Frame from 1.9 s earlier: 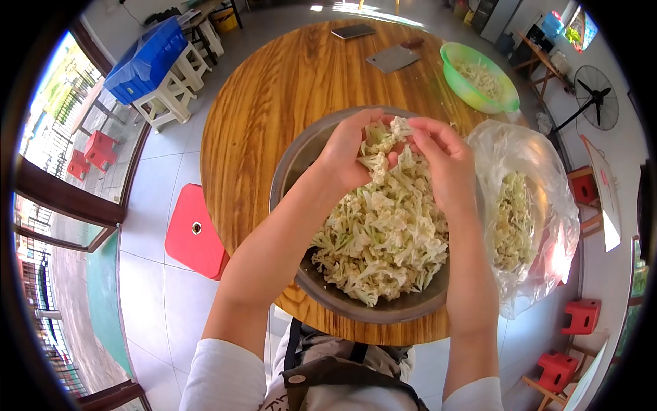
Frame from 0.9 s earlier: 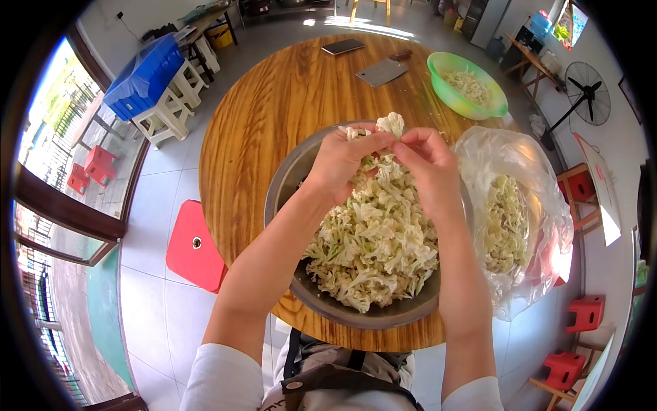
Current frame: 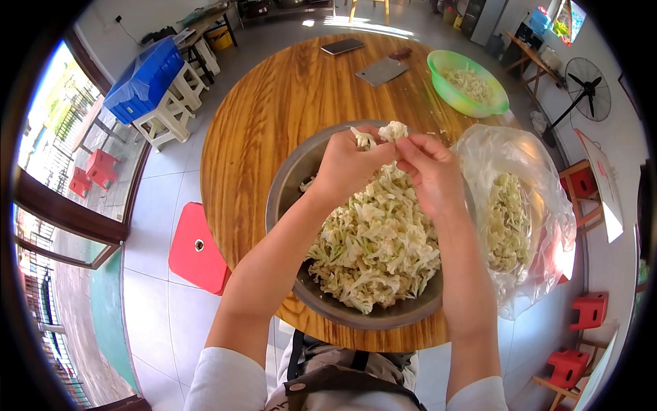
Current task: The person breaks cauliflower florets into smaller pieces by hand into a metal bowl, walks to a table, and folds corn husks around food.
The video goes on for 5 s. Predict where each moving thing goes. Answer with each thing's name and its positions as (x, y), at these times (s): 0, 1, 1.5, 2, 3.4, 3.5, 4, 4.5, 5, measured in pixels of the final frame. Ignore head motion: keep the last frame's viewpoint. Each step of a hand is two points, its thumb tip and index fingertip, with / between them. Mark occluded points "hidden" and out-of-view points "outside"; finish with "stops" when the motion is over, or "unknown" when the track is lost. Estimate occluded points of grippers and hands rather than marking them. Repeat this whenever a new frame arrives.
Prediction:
handful of cauliflower florets: (365, 142) (360, 159) (369, 169) (368, 164) (358, 156) (353, 152) (360, 158) (358, 158) (375, 160)
left hand: (391, 147)/(384, 150) (369, 128)/(388, 134) (384, 132)/(411, 138) (372, 125)/(399, 134) (364, 131)/(381, 134) (359, 128)/(376, 130) (364, 130)/(386, 137) (351, 118)/(375, 133) (367, 125)/(380, 140)
right hand: (406, 141)/(399, 137) (447, 144)/(408, 160) (405, 145)/(395, 137) (423, 150)/(409, 147) (428, 130)/(417, 132) (419, 138)/(410, 139) (401, 141)/(395, 143) (369, 168)/(370, 145) (406, 144)/(397, 135)

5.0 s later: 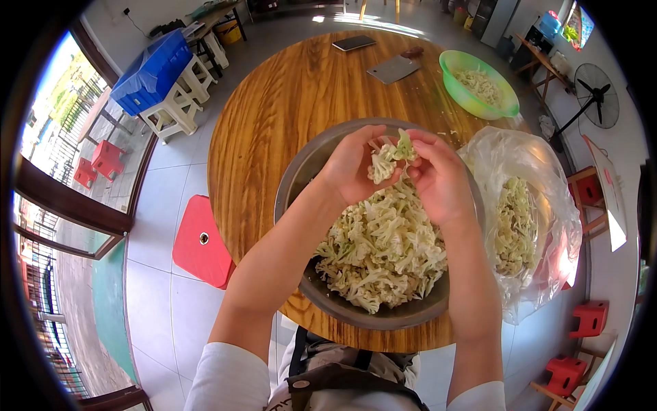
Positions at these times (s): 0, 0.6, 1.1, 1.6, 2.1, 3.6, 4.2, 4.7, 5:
handful of cauliflower florets: (388, 158) (368, 150) (389, 146) (413, 140) (390, 114) (399, 157) hidden hidden hidden
left hand: (381, 123)/(393, 138) (360, 114)/(387, 125) (379, 120)/(399, 127) (408, 144)/(403, 132) (391, 120)/(384, 124) (396, 132)/(410, 143) (416, 203)/(413, 190) (503, 241)/(508, 231) (515, 262)/(527, 236)
right hand: (420, 143)/(411, 134) (435, 140)/(421, 133) (408, 146)/(403, 139) (435, 133)/(425, 133) (426, 132)/(417, 143) (415, 143)/(414, 140) (438, 133)/(439, 128) (419, 151)/(408, 148) (373, 177)/(380, 165)

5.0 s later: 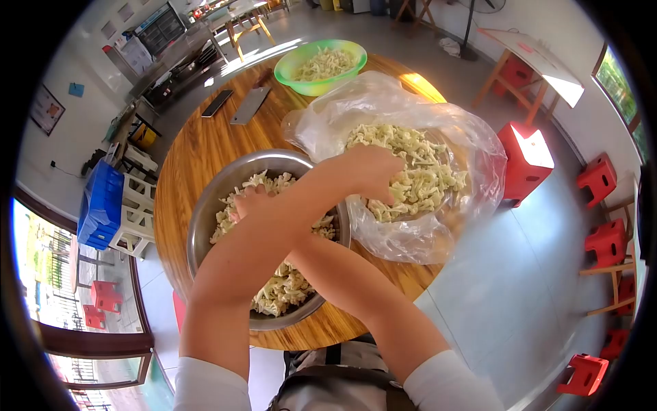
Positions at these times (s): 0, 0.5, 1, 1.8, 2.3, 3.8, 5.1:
handful of cauliflower florets: hidden (386, 196) (390, 196) (381, 176) (362, 186) (219, 196) (206, 191)
left hand: (386, 207)/(396, 172) (378, 214)/(398, 179) (393, 210)/(399, 185) (406, 158)/(402, 158) (379, 159)/(390, 158) (203, 170)/(220, 176) (192, 171)/(203, 176)
right hand: (236, 215)/(240, 202) (241, 219)/(245, 211) (243, 212)/(245, 207) (232, 220)/(241, 208) (236, 216)/(241, 205) (224, 153)/(218, 155) (218, 171)/(218, 175)

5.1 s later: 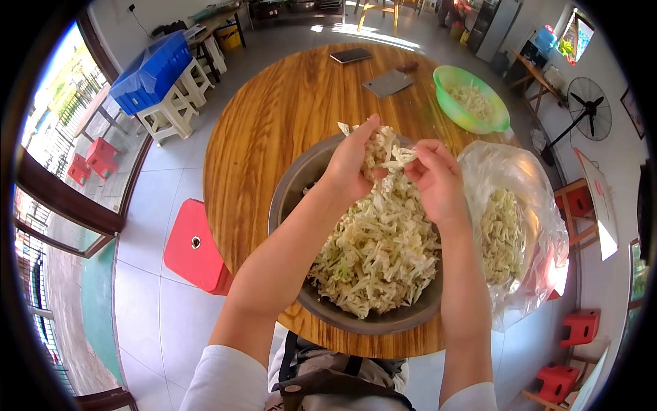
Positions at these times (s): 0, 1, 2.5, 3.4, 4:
handful of cauliflower florets: (382, 151) (380, 154) (385, 155) (383, 154) (366, 141)
left hand: (375, 116)/(382, 130) (376, 123)/(383, 131) (387, 123)/(388, 138) (383, 130)/(388, 138) (363, 117)/(367, 126)
right hand: (424, 148)/(416, 149) (423, 148)/(417, 150) (418, 153)/(413, 148) (447, 147)/(440, 143) (385, 184)/(386, 187)

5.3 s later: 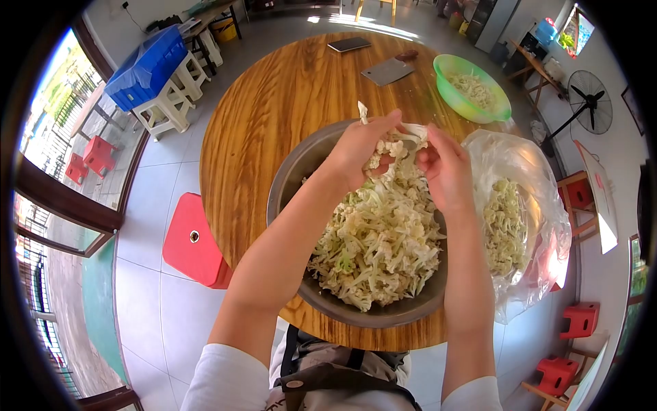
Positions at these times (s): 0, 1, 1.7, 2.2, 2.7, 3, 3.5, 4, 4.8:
handful of cauliflower florets: (389, 149) (388, 154) (382, 146) (395, 168) (380, 150) (378, 146) (379, 160) (374, 150) (371, 143)
left hand: (396, 112)/(400, 133) (398, 113)/(409, 128) (396, 119)/(395, 133) (424, 137)/(419, 157) (386, 112)/(398, 129) (380, 111)/(394, 124) (394, 128)/(398, 135) (384, 123)/(391, 128) (365, 115)/(384, 125)
right hand: (435, 128)/(423, 132) (436, 129)/(425, 125) (430, 134)/(423, 146) (436, 131)/(430, 124) (454, 130)/(448, 122) (444, 132)/(432, 131) (406, 140)/(405, 141) (404, 141)/(400, 140) (434, 131)/(433, 138)

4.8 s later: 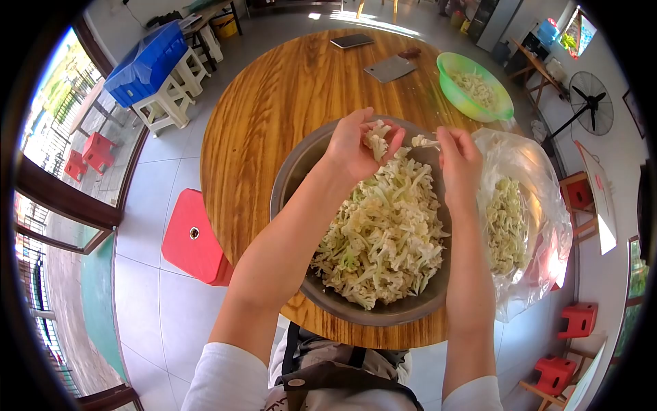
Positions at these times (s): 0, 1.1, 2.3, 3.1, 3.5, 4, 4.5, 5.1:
handful of cauliflower florets: (377, 140) (391, 126) hidden hidden hidden hidden hidden hidden
left hand: (371, 111)/(390, 122) (388, 114)/(394, 111) (454, 251)/(453, 244) (433, 275)/(454, 262) (362, 402)/(387, 400) (475, 360)/(469, 371) (529, 361)/(521, 364) (560, 285)/(553, 287)
right hand: (440, 129)/(438, 136) (403, 145)/(406, 127) (438, 133)/(437, 153) (475, 321)/(493, 323) (461, 328)/(468, 325) (438, 338)/(454, 325) (520, 398)/(514, 401) (550, 317)/(547, 319)

